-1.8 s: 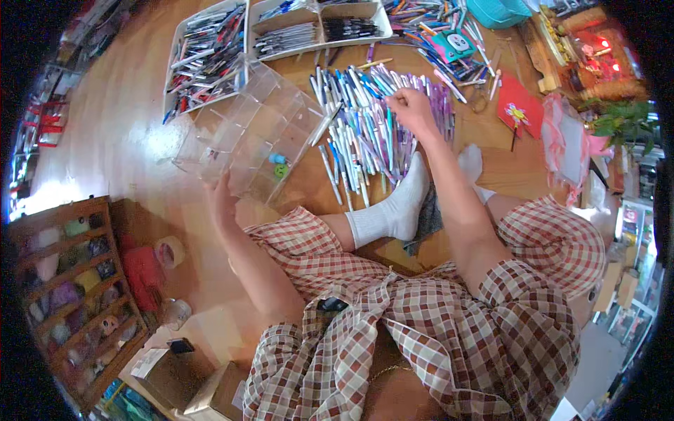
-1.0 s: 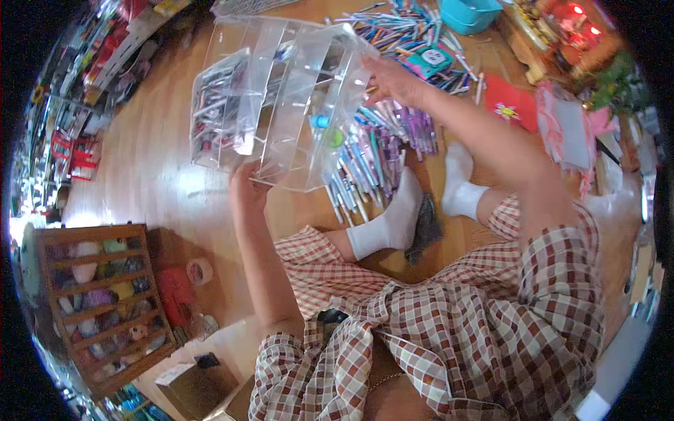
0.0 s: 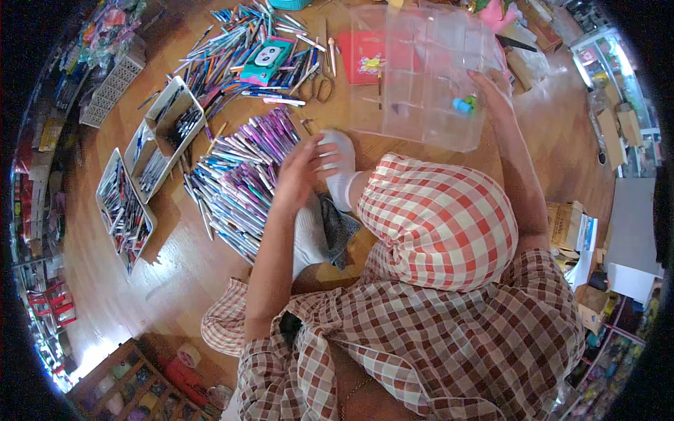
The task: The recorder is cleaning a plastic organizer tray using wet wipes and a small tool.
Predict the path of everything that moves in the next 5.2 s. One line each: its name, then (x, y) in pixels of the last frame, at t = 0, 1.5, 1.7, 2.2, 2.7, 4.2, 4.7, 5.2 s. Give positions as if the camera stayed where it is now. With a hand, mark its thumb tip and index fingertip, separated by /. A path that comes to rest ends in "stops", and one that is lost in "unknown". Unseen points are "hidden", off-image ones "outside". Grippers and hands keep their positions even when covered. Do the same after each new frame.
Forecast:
clear plastic organizer tray: (427, 78) (449, 72) (444, 77) (447, 79) (456, 65) (269, 116) (248, 135) (180, 182)
small blue plastic piece: (461, 106) (402, 154) (402, 154) (402, 154) (402, 154) hidden hidden hidden
left hand: (312, 144)/(326, 137) (197, 225)/(211, 208) (199, 228)/(211, 211) (200, 233)/(211, 217) (204, 222)/(213, 207) (266, 192)/(239, 176) (248, 215)/(254, 191) (201, 257)/(206, 235)
right hand: (470, 69)/(478, 66) (447, 77)/(457, 52) (442, 81)/(454, 55) (450, 79)/(464, 55) (479, 48)/(491, 38) (331, 82)/(327, 72) (311, 98)/(312, 80) (316, 108)/(314, 97)

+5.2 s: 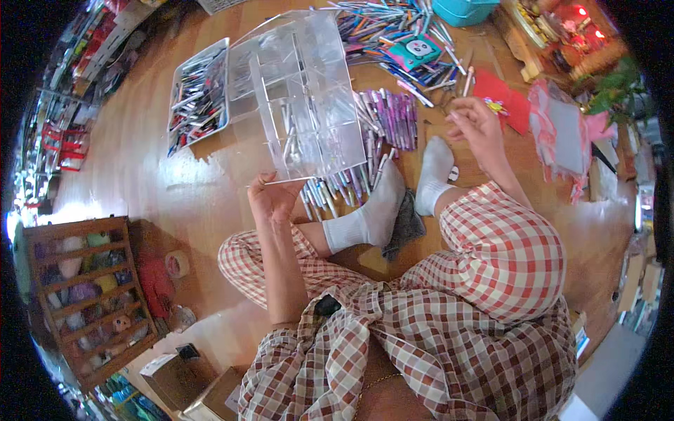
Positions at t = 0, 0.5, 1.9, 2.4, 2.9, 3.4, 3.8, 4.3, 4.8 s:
clear plastic organizer tray: (298, 97) (229, 152) (225, 177) stops
left hand: (270, 174)/(285, 158) (223, 198)/(223, 187) (220, 201)/(224, 208) (330, 349)/(332, 340) (389, 198)/(385, 177) (244, 320)/(253, 314) (327, 184)/(324, 188) (273, 258)/(303, 250) (344, 227)/(353, 243)
right hand: (453, 114)/(453, 105) (463, 120)/(460, 112) (467, 120)/(463, 116) (450, 129)/(447, 125) (446, 150)/(446, 144) (459, 155)/(452, 150) (453, 145)/(443, 141) (491, 161)/(482, 157) (498, 196)/(490, 194)

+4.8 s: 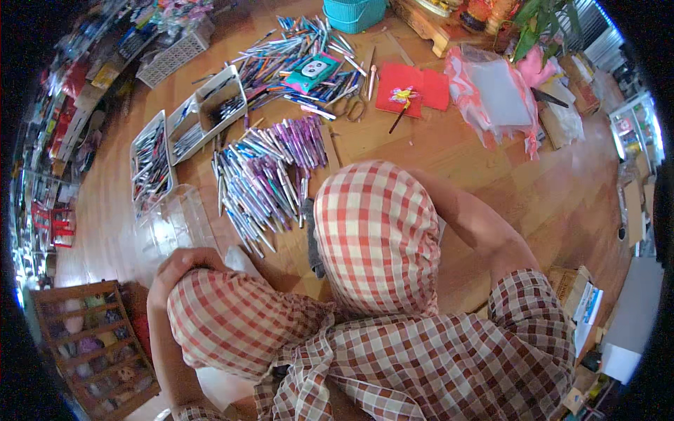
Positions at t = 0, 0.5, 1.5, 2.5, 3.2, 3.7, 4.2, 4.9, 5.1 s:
teal wet wipes pack: (312, 72) (312, 72) (312, 72) (312, 72) (312, 72) (312, 72) (323, 78) (298, 115) (253, 228)
left hand: (189, 255)/(221, 270) (219, 251)/(222, 229) (186, 361)/(194, 338) outside/(247, 404) (248, 420)/(254, 401) (240, 382)/(240, 373) (175, 234)/(185, 209) (260, 256)/(256, 243) (292, 314)/(297, 293)
right hand: (437, 195)/(430, 195) (389, 157)/(384, 153) (500, 265)/(496, 256) (491, 352)/(479, 339) (480, 363)/(467, 349) (466, 302)/(465, 295) (357, 83)/(324, 64) (323, 130)/(312, 109) (288, 207)/(268, 193)

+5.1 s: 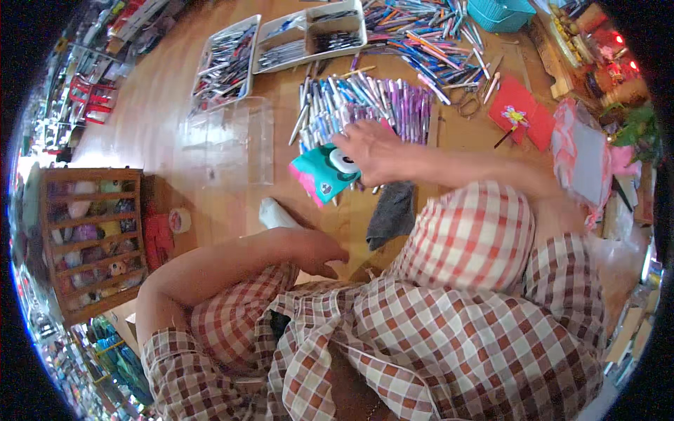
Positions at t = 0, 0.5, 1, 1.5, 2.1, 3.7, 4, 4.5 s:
clear plastic organizer tray: (226, 144) (226, 144) (246, 121) (236, 133) (265, 145) (262, 139) stops
teal wet wipes pack: (329, 172) (359, 105) (388, 79) (376, 101) (355, 110) (329, 114) (329, 113) (352, 121)
left hand: (335, 266)/(344, 247) (184, 163)/(179, 140) (267, 137)/(261, 137) (275, 156)/(269, 150) (325, 159)/(310, 147) (327, 132)/(341, 120) (315, 131)/(331, 117) (339, 136)/(356, 126)
right hand: (368, 164)/(353, 143) (389, 120)/(379, 88) (396, 97)/(398, 65) (403, 116)/(397, 87) (394, 104)/(372, 76) (344, 109)/(342, 89) (379, 89)/(358, 67) (362, 123)/(361, 116)

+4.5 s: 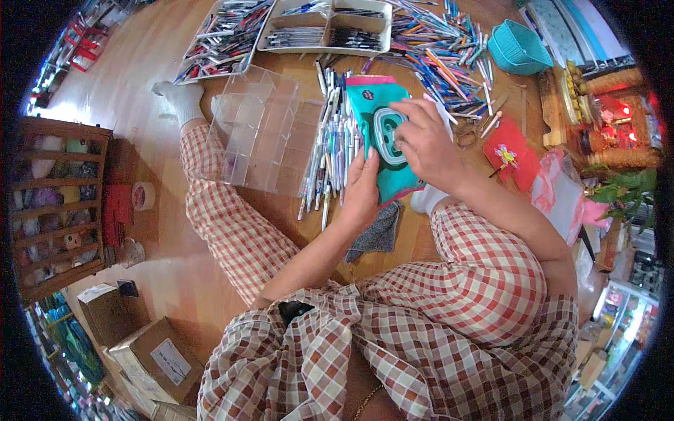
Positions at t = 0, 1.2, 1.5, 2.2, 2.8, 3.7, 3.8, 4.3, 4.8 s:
teal wet wipes pack: (386, 137) (174, 205) (207, 257) (211, 261) stops
white wet wipe: hidden (413, 96) (306, 129) (209, 154) (231, 161) (244, 166) (245, 168) (247, 169) (227, 184)
left hand: (371, 149)/(385, 142) (167, 225)/(178, 206) (192, 265)/(198, 257) (193, 176)/(198, 160) (203, 169)/(212, 159) (209, 168)/(215, 158) (207, 168)/(214, 159) (211, 167)/(219, 157) (229, 171)/(231, 160)
right hand: (401, 143)/(403, 136) (462, 59)/(447, 58) (319, 92)/(313, 95) (226, 147)/(224, 146) (260, 172)/(246, 169) (260, 173)/(261, 172) (261, 173)/(261, 173) (266, 166)/(258, 167) (236, 203)/(237, 182)

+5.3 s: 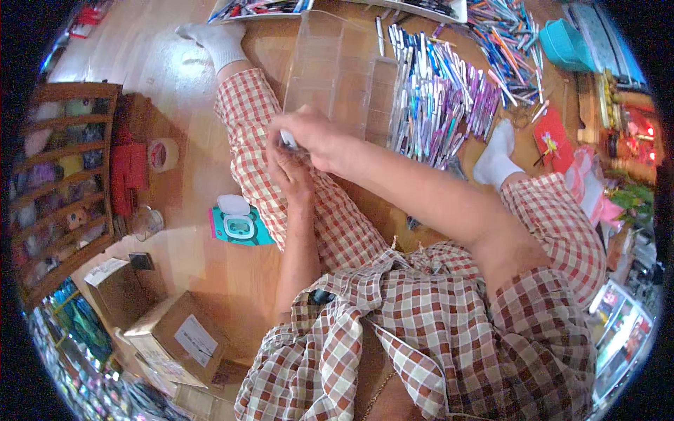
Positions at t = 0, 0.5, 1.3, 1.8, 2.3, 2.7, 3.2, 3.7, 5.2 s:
clear plastic organizer tray: (339, 89) (352, 94) (351, 95) (344, 87) (326, 95) (324, 97) (314, 100) (310, 97) (318, 98)
white wet wipe: (288, 139) (274, 148) (293, 126) (305, 112) (314, 111) (321, 110) (302, 120) (309, 148) (298, 140)
left hand: (277, 153)/(278, 132) (271, 162)/(281, 140) (271, 153)/(266, 133) (260, 157)/(270, 133) (268, 153)/(278, 129) (271, 149)/(282, 124) (265, 150)/(275, 128) (265, 151)/(275, 129) (272, 146)/(281, 125)
right hand: (269, 128)/(279, 134) (262, 155)/(289, 128) (315, 162)/(299, 156) (336, 132)/(323, 119) (338, 109)/(334, 110) (340, 112)/(313, 110) (325, 147)/(299, 141) (333, 150)/(309, 147) (349, 149)/(314, 144)

